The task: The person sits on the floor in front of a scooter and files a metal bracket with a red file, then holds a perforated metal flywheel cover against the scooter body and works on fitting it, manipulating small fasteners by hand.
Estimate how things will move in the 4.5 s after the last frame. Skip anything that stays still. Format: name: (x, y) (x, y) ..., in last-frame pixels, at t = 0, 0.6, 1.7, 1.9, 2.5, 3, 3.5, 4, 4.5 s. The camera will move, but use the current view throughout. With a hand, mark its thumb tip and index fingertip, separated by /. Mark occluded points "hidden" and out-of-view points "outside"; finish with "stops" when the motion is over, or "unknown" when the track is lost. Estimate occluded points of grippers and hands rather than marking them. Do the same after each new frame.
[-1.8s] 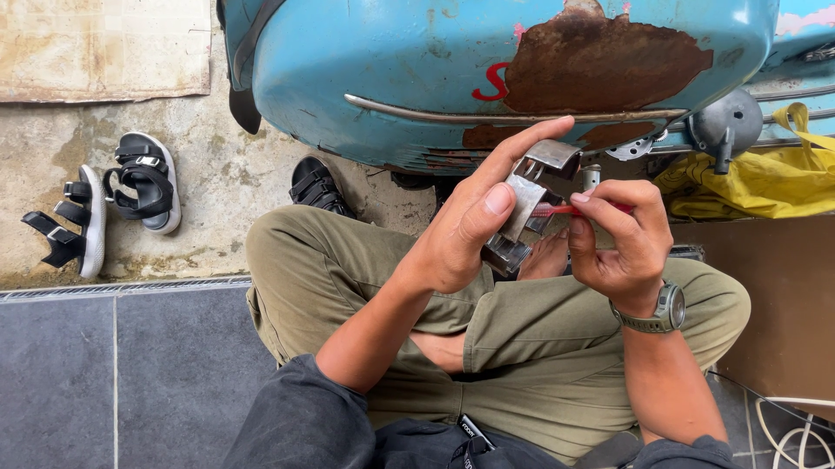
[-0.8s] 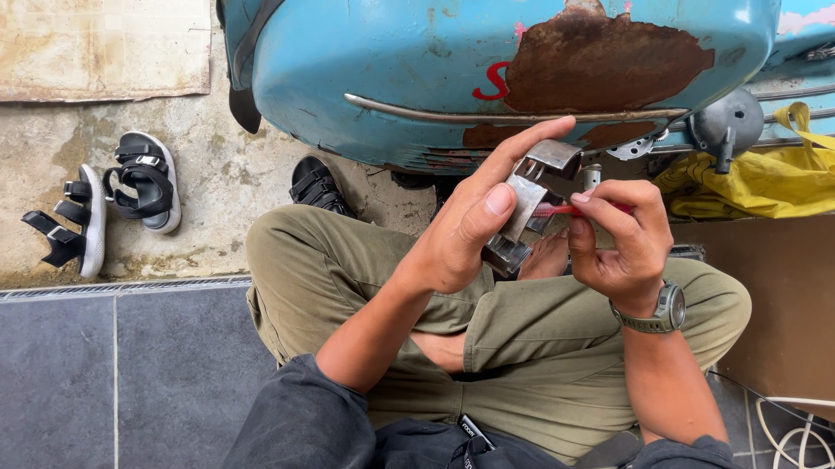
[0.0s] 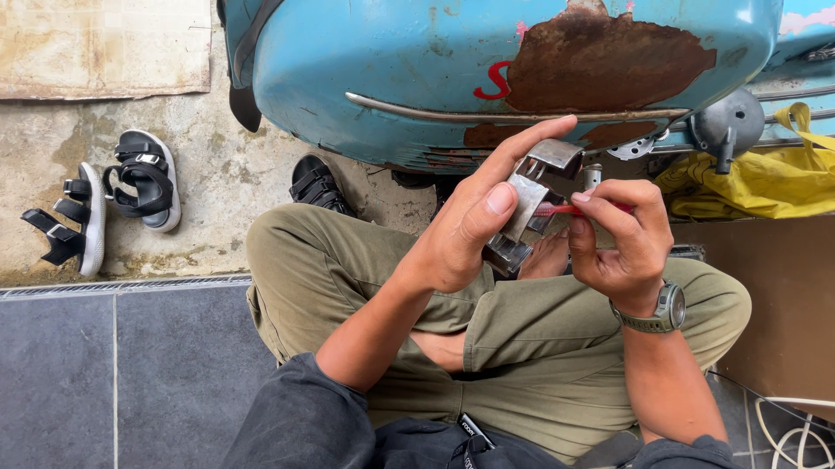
metal bracket: (530, 206) (532, 206) (532, 207) (532, 207) (532, 207) (532, 208) (532, 207) (531, 207) (532, 223)

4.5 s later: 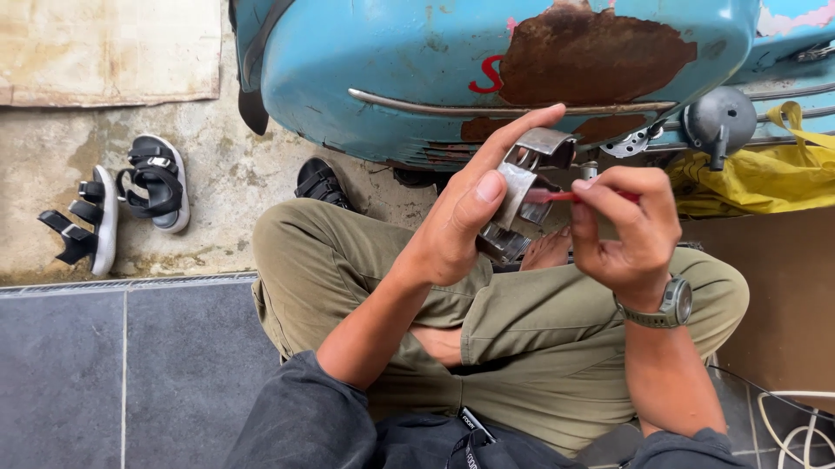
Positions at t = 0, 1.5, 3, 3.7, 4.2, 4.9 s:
metal bracket: (524, 195) (500, 197) (487, 193) stops
red file: (571, 197) (541, 206) (534, 201) (538, 197) stops
left hand: (500, 179)/(551, 113) (482, 192)/(518, 130) (460, 203)/(500, 134) stops
right hand: (576, 196)/(578, 181) (546, 208)/(538, 192) (541, 199)/(533, 186) (547, 194)/(540, 181) stops

